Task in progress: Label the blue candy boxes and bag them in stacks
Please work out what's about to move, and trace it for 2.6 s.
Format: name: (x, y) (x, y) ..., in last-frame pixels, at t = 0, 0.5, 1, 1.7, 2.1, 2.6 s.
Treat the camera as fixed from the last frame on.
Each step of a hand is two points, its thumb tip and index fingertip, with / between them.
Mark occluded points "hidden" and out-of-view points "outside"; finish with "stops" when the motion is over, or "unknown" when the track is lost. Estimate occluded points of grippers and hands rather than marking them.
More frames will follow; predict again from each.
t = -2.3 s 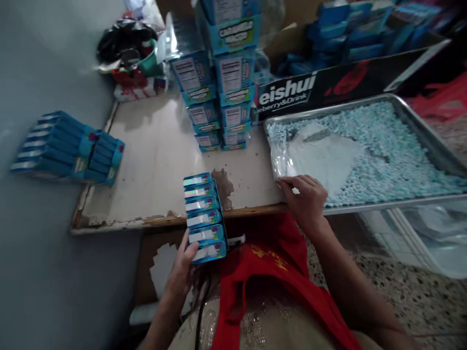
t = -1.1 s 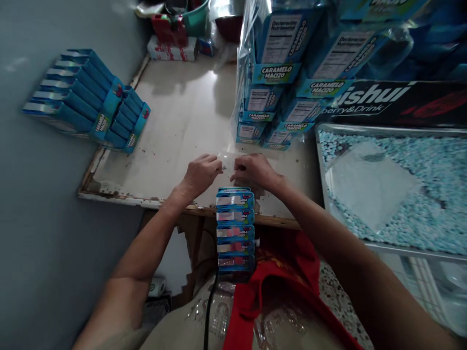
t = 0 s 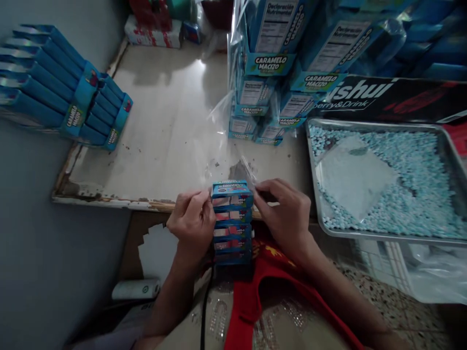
tray of blue candy boxes: (233, 223) (234, 226) (235, 220) (233, 223) (233, 195) (232, 189)
clear plastic bag: (228, 163) (233, 164) (230, 170) (234, 210) (231, 190) (232, 183)
left hand: (205, 194)/(213, 194) (211, 187)/(209, 189) (209, 193)/(209, 197) (225, 267)/(227, 268) (240, 250)/(220, 218) (231, 231)/(227, 221)
right hand: (255, 190)/(251, 194) (253, 194)/(251, 195) (251, 191)/(249, 195) (270, 258)/(276, 266) (256, 241)/(254, 215) (248, 228)/(245, 209)

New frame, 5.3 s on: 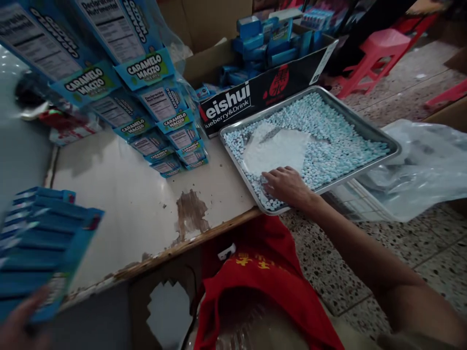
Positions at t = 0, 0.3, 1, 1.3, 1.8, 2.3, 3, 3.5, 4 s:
tray of blue candy boxes: hidden hidden (201, 262) (202, 263) (202, 263) (202, 263) (194, 260) (194, 252) (194, 253)
clear plastic bag: (274, 156) (274, 155) (204, 165) (179, 199) (183, 197) (185, 201) (162, 208) (152, 205) (161, 198)
right hand: (266, 182)/(265, 180) (271, 179)/(269, 181) (197, 199)/(206, 202) (186, 204)/(191, 205) (188, 209)/(195, 207) unknown

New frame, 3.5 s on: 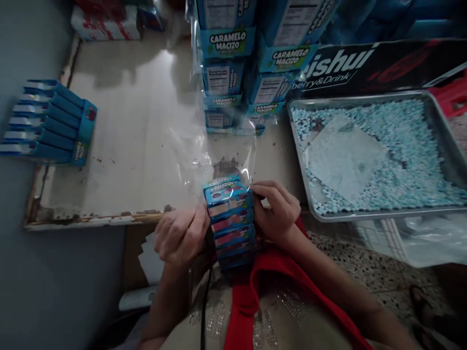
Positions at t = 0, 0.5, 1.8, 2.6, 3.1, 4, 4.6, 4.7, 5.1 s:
tray of blue candy boxes: (231, 223) (226, 222) (229, 219) (232, 222) (236, 226) (235, 202) (232, 191) (232, 194) (236, 190)
clear plastic bag: (217, 156) (223, 151) (222, 167) (232, 192) (245, 215) (241, 206) (235, 193) (236, 196) (242, 200)
left hand: (199, 213)/(208, 212) (199, 208)/(194, 206) (205, 194)/(207, 195) (210, 223)/(211, 230) (223, 274)/(218, 286) (234, 255)/(234, 229) (229, 244)/(231, 227) (230, 242)/(231, 228) (233, 247)/(227, 239)
right hand: (255, 193)/(246, 195) (250, 199)/(244, 199) (244, 180)/(249, 181) (256, 221)/(254, 225) (273, 267)/(281, 273) (259, 243)/(248, 223) (254, 232)/(245, 216) (254, 231)/(246, 216) (273, 234)/(272, 231)

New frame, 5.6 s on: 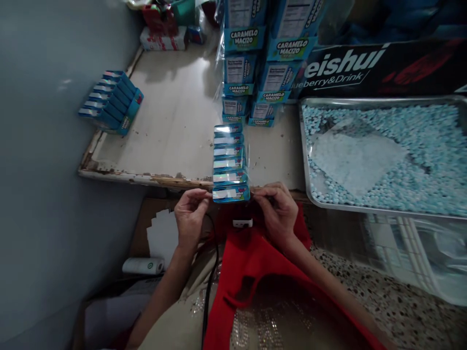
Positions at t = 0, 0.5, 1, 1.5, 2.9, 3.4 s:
left hand: (209, 199)/(205, 194) (222, 204)/(211, 193) (214, 197)/(216, 195) (213, 195)/(213, 192) (214, 202)/(213, 200) (212, 204)/(219, 202)
right hand: (259, 191)/(257, 194) (249, 204)/(247, 199) (253, 202)/(245, 204) (251, 205)/(240, 205) (261, 199)/(259, 196) (258, 190)/(258, 189)

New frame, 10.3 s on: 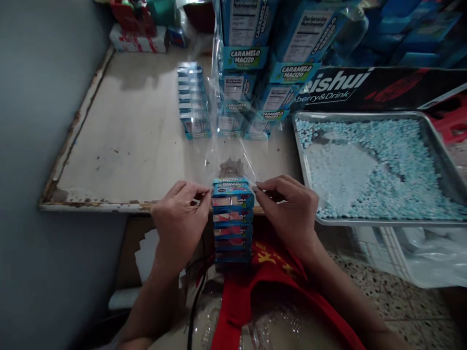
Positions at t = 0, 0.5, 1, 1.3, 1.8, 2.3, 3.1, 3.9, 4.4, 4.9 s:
tray of blue candy boxes: (233, 222) (235, 221) (236, 223) (236, 222) (232, 223) (243, 231) (246, 225) (241, 224) (232, 227) (229, 195)
clear plastic bag: (229, 156) (234, 148) (229, 143) (231, 142) (223, 146) (249, 157) (257, 157) (251, 165) (240, 219) (238, 196)
left hand: (206, 189)/(208, 195) (211, 210)/(210, 207) (210, 189)/(207, 181) (208, 188)/(203, 179) (207, 199)/(210, 204) (224, 206)/(223, 213) (227, 197)/(231, 198) (224, 218)/(227, 215) (228, 267)/(227, 264) (224, 256)/(216, 216)
right hand: (259, 186)/(253, 192) (260, 207)/(253, 208) (256, 198)/(250, 198) (254, 200)/(247, 200) (254, 199)/(246, 200) (272, 212)/(271, 222) (271, 207)/(268, 212) (265, 223)/(263, 226) (270, 261)/(270, 258) (266, 230)/(257, 210)

